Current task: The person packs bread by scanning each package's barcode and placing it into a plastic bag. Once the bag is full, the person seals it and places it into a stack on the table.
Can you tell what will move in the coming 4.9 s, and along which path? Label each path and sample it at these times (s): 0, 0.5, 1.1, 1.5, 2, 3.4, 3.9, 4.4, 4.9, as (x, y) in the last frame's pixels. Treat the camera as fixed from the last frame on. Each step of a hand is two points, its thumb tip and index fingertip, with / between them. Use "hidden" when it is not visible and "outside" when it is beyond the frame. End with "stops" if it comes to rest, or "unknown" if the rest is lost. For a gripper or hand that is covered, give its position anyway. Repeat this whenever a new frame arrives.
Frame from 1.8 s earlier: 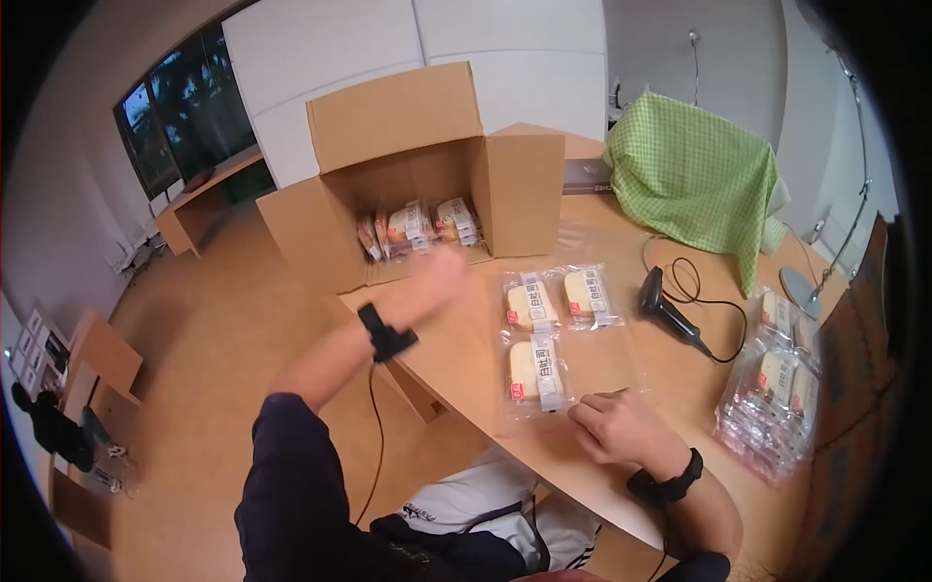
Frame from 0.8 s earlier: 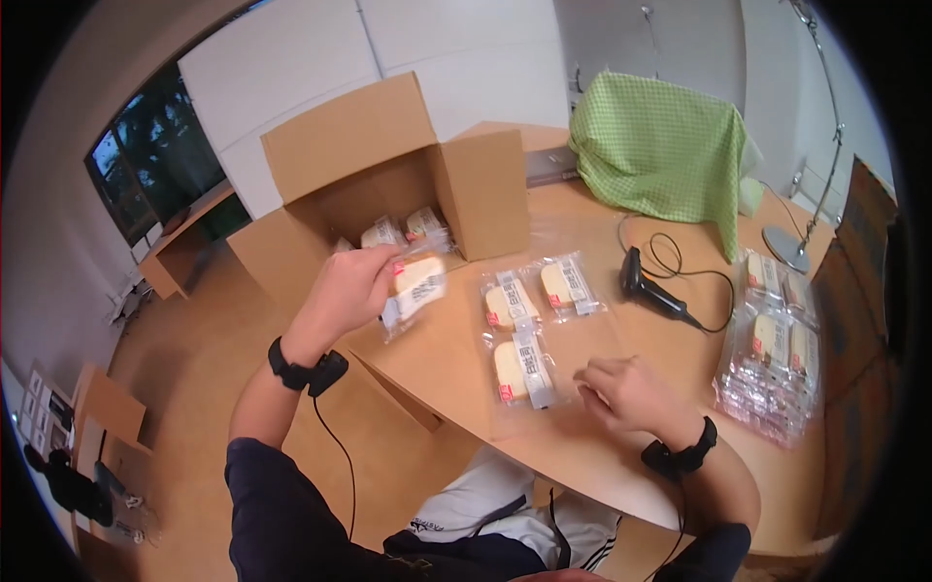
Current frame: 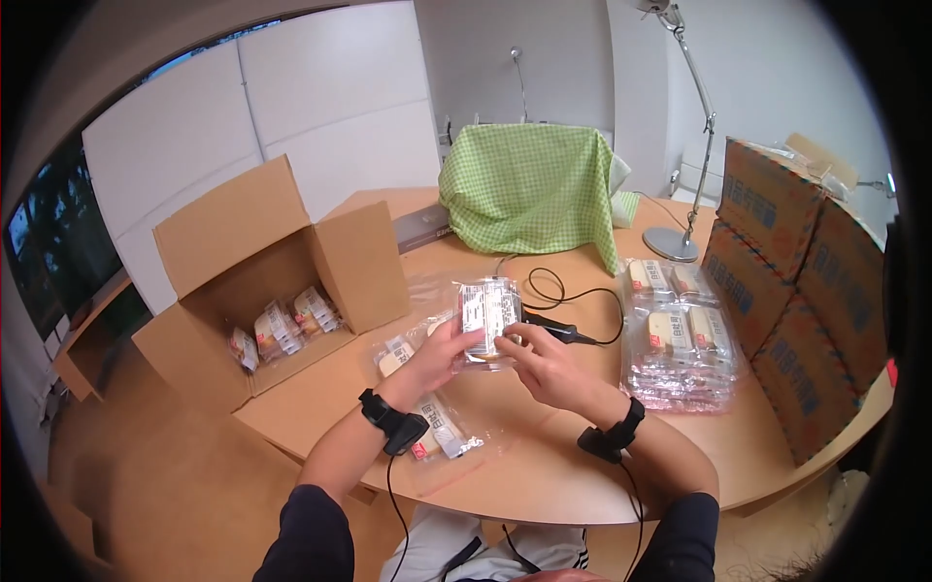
wrapped bread slice: (488, 320) (468, 334) (462, 327) (457, 332) (461, 340) (449, 331) (414, 331) (458, 368) (498, 368)
black barcode scanner: (550, 329) (529, 321) (527, 325) (540, 288) (505, 357) (519, 317) stops
left hand: (470, 318)/(490, 315) (457, 333)/(470, 329) (445, 332)/(451, 322) (441, 327)/(446, 315) (451, 330)/(454, 317) (433, 326)/(448, 328) (429, 333)/(446, 337) (458, 344)/(475, 356) (453, 334)/(465, 341)
right hand: (525, 366)/(505, 343) (563, 355)/(561, 324) (543, 355)/(543, 319) (551, 320)/(553, 306) (541, 375)/(528, 356) (533, 337)/(531, 311) (538, 343)/(534, 315) (485, 358)/(473, 316) (521, 387)/(518, 377)

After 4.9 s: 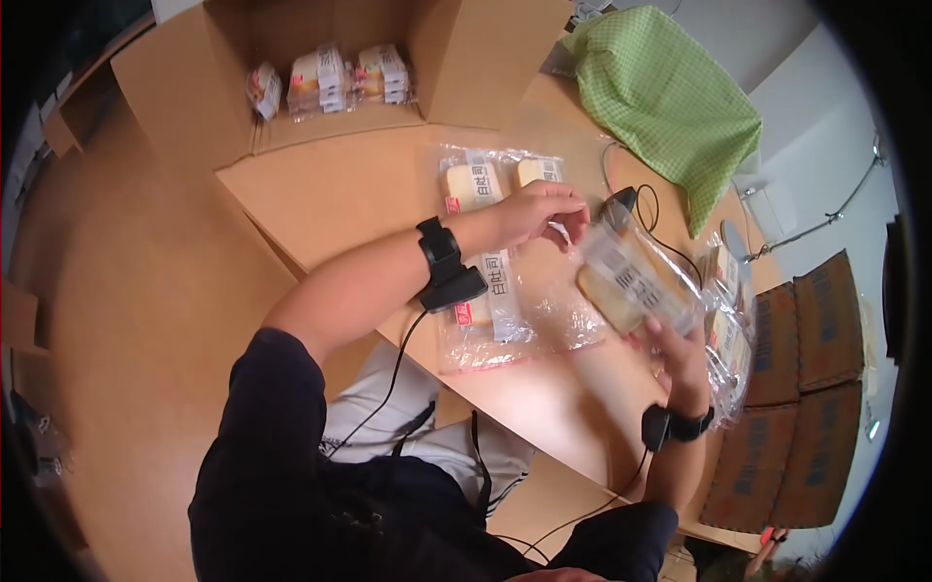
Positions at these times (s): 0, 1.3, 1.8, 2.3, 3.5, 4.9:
wrapped bread slice: (629, 284) (592, 356) (587, 347) (575, 301) (564, 270) (552, 384)
clear plastic bag of bread packs: (515, 259) (513, 249) (517, 249) (517, 246) (515, 246) (517, 331)
left hand: (578, 200)/(584, 215) (548, 324)/(590, 294) (573, 307)/(591, 283) (574, 325)/(596, 308) (565, 339)/(576, 321) (377, 367)/(376, 380)
right hand: (643, 323)/(635, 304) (619, 376)/(605, 370) (594, 391)/(587, 372) (588, 353)/(577, 336) (605, 342)/(595, 343) (573, 407)/(577, 413)

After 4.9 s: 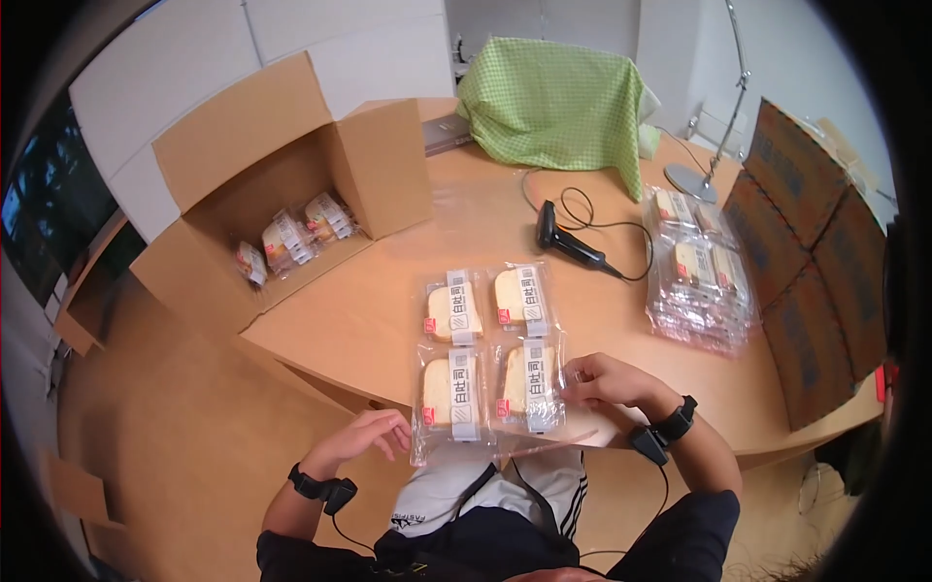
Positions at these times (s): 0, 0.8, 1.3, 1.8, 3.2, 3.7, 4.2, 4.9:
wrapped bread slice: (529, 381) (536, 401) (627, 344) (745, 204) (734, 261) stops
clear plastic bag of bread packs: (489, 356) (503, 375) (573, 355) (706, 197) (706, 243) (699, 239) stops
left hand: (399, 427)/(405, 439) (448, 442)/(458, 433) (523, 386)/(525, 351) (689, 199)/(686, 199) (683, 259)/(680, 257) (571, 258)/(565, 254) (478, 251)/(477, 235) (477, 244)/(475, 242)
right hand: (563, 392)/(571, 396) (559, 418)/(557, 380) (656, 373)/(651, 312) (769, 219)/(759, 188) (754, 283)/(751, 263) (759, 290)/(763, 275) (583, 255)/(584, 230) (568, 252)/(564, 227)

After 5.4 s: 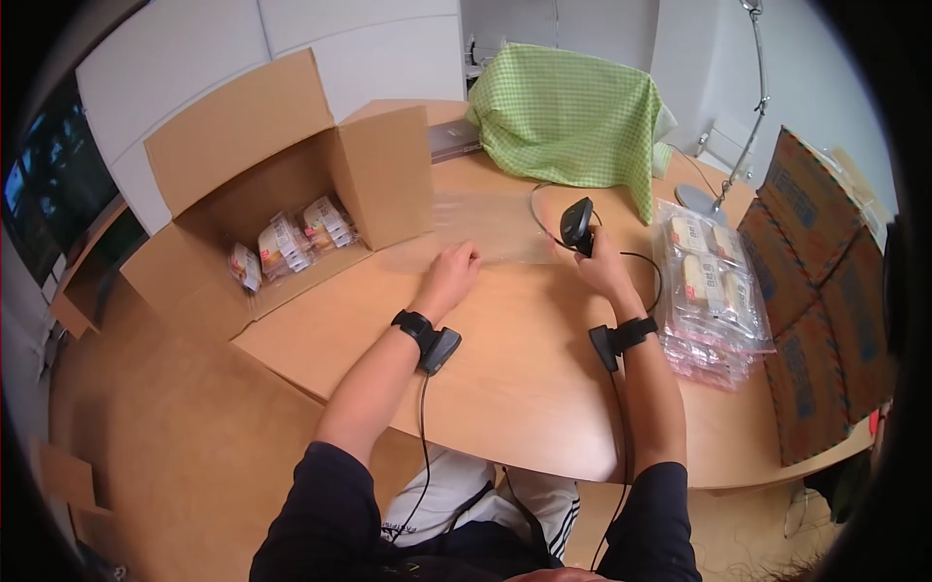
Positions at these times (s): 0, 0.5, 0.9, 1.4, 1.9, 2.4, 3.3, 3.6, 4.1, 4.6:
black barcode scanner: (580, 228) (587, 223) (565, 238) (557, 245) (556, 251) (554, 253) (558, 253) (559, 254) (565, 249) (565, 249)
clear plastic bag: (495, 230) (483, 227) (487, 204) (517, 253) (467, 354) (473, 369) stops
wrapped bread slice: (245, 266) (245, 266) (245, 266) (245, 266) (245, 266) (245, 266) (250, 264) (279, 255) (479, 264) (503, 267)
left hand: (478, 259)/(473, 257) (453, 233)/(448, 232) (463, 241)/(462, 238) (484, 275)/(487, 279) (397, 344)/(397, 342) (359, 307)/(369, 299) (255, 260)/(238, 243) (259, 283)/(256, 271) (440, 266)/(459, 251) (456, 247)/(454, 227)
right hand: (581, 253)/(588, 228) (583, 248)/(593, 223) (568, 264)/(577, 238) (563, 274)/(567, 247) (566, 271)/(569, 249) (566, 276)/(568, 249) (568, 276)/(568, 251) (569, 277)/(570, 251) (557, 237)/(561, 223) (535, 254)/(525, 249)

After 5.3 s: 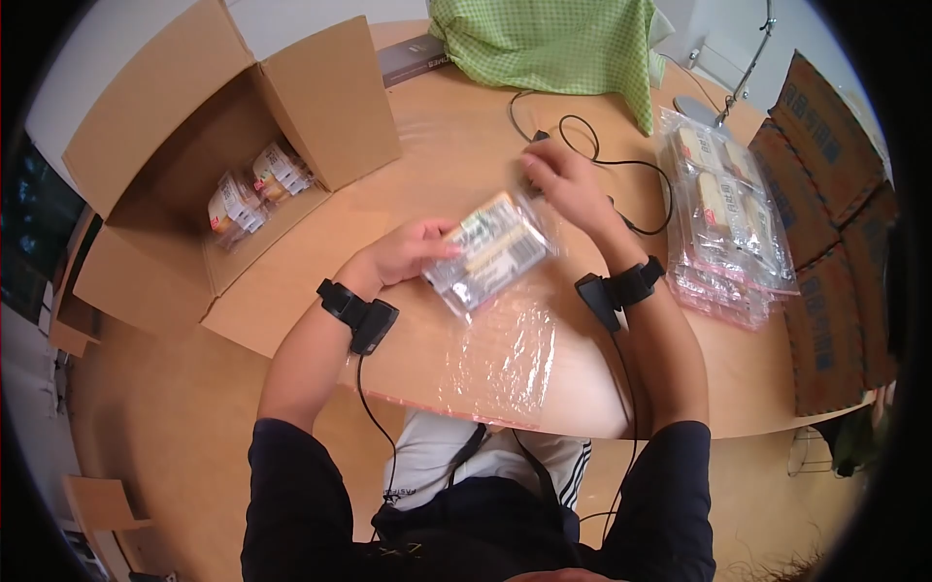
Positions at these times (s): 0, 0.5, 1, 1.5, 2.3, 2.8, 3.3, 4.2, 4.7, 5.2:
black barcode scanner: (545, 150) (539, 166) (523, 153) (513, 179) (537, 154) (552, 162) (549, 166) (564, 179) stops
wrapped bread slice: (488, 255) (463, 198) (461, 195) (462, 197) (462, 198) (458, 196) (459, 178) (471, 203) (486, 213) (487, 282)
left hand: (459, 255)/(481, 241) (447, 213)/(449, 186) (452, 210)/(448, 186) (453, 210)/(450, 190) (454, 211)/(451, 188) (447, 205)/(446, 183) (441, 205)/(443, 181) (435, 209)/(436, 165) (414, 209)/(444, 186) (442, 252)/(459, 244)
right hand: (523, 169)/(524, 166) (555, 194)/(556, 160) (555, 177)/(554, 153) (551, 199)/(547, 174) (552, 182)/(557, 153) (561, 187)/(567, 155) (564, 195)/(566, 149) (512, 185)/(507, 171) (524, 206)/(505, 195) (507, 217)/(498, 192)

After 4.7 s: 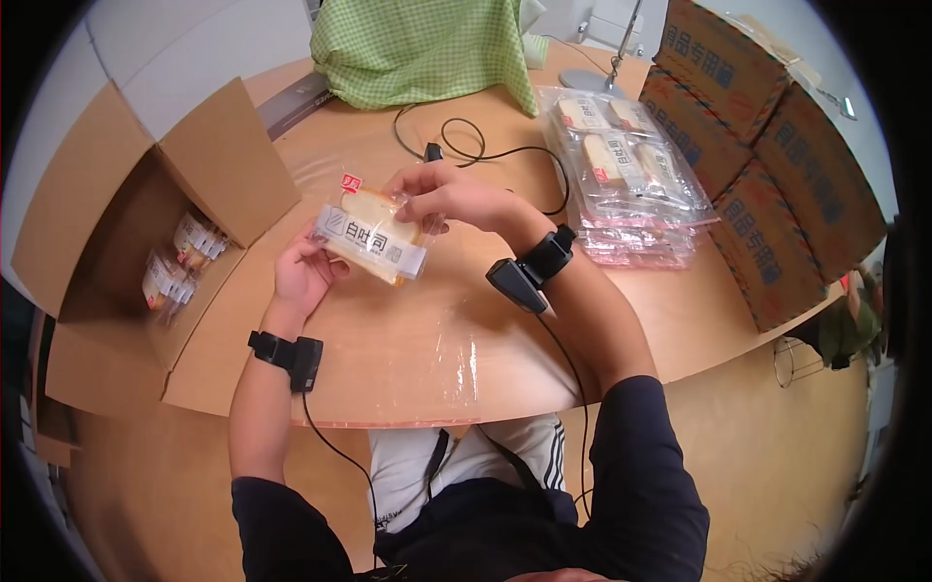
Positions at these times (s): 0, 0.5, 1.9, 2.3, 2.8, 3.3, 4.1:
clear plastic bag: (400, 335) (400, 335) (387, 331) (374, 322) (369, 314) (370, 313) (367, 298)
wrapped bread slice: (371, 233) (386, 294) (404, 389) (383, 449) (387, 426) (388, 404) (338, 310)
left hand: (314, 245)/(336, 218) (342, 278)/(358, 267) (322, 386)/(331, 371) (340, 366)/(332, 367) (347, 361)/(340, 365) (336, 359)/(331, 357) (360, 360)/(356, 328)
right hand: (401, 217)/(385, 212) (388, 232)/(379, 211) (463, 401)/(414, 381) (425, 464)/(396, 442) (427, 433)/(398, 410) (430, 414)/(402, 390) (399, 355)/(375, 326)

